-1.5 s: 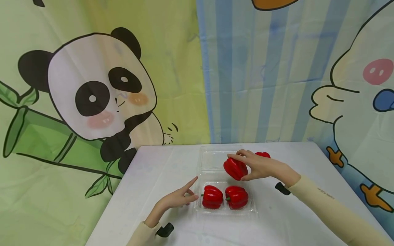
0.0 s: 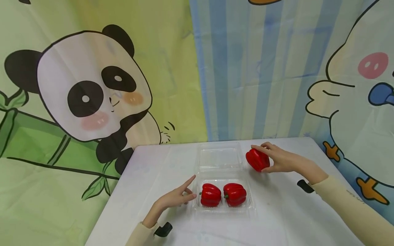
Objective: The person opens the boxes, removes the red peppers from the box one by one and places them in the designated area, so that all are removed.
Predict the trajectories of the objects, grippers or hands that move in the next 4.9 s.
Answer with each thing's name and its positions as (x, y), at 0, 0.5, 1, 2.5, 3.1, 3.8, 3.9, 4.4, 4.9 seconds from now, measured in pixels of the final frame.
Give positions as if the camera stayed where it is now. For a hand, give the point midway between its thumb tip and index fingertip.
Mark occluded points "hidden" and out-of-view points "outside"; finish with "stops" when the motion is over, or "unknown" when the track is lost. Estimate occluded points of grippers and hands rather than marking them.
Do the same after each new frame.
red bell pepper: (258, 159) (267, 156) (274, 155) (279, 158) stops
right hand: (258, 161) (266, 158) (273, 156) (278, 159) (276, 161) stops

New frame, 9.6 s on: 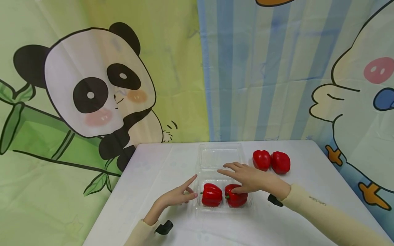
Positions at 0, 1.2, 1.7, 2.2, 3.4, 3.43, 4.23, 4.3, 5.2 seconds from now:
red bell pepper: (212, 195) (212, 195) (211, 195) (211, 195) (213, 194) (213, 194) (214, 187) (215, 186) (234, 175)
right hand: (224, 184) (212, 198) (210, 198) (210, 198) (213, 197) (213, 197) (214, 189) (215, 188) (235, 179)

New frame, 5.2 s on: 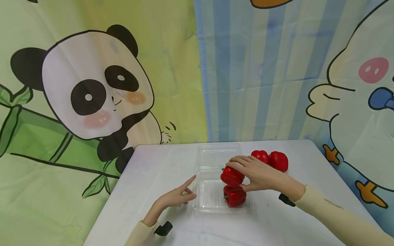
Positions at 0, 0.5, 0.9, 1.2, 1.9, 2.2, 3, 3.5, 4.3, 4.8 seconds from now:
red bell pepper: (233, 175) (245, 174) (257, 174) (263, 175) (268, 179) (269, 179) (262, 178) stops
right hand: (233, 179) (247, 178) (259, 177) (265, 179) (269, 182) (270, 183) (262, 182) (261, 181) (259, 181) (251, 182)

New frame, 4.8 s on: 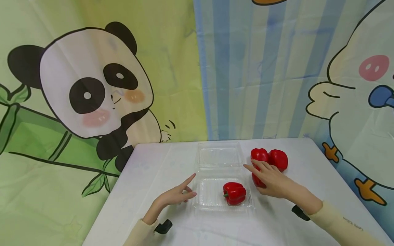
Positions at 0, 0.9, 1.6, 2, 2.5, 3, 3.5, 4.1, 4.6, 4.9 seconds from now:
red bell pepper: (235, 193) (235, 193) (234, 193) (233, 193) (234, 191) (236, 187) (240, 183) (248, 179) (255, 176) (261, 176)
right hand: (251, 180) (234, 199) (232, 197) (233, 197) (234, 195) (236, 192) (241, 188) (248, 183) (255, 181) (261, 179)

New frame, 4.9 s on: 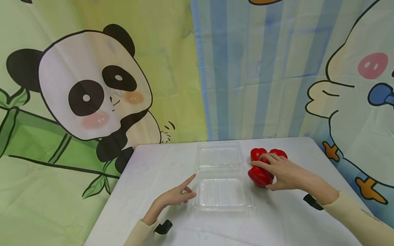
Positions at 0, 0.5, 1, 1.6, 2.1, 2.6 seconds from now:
red bell pepper: (260, 176) (274, 174) (285, 172) (285, 176) stops
right hand: (260, 179) (274, 177) (283, 176) (282, 180) stops

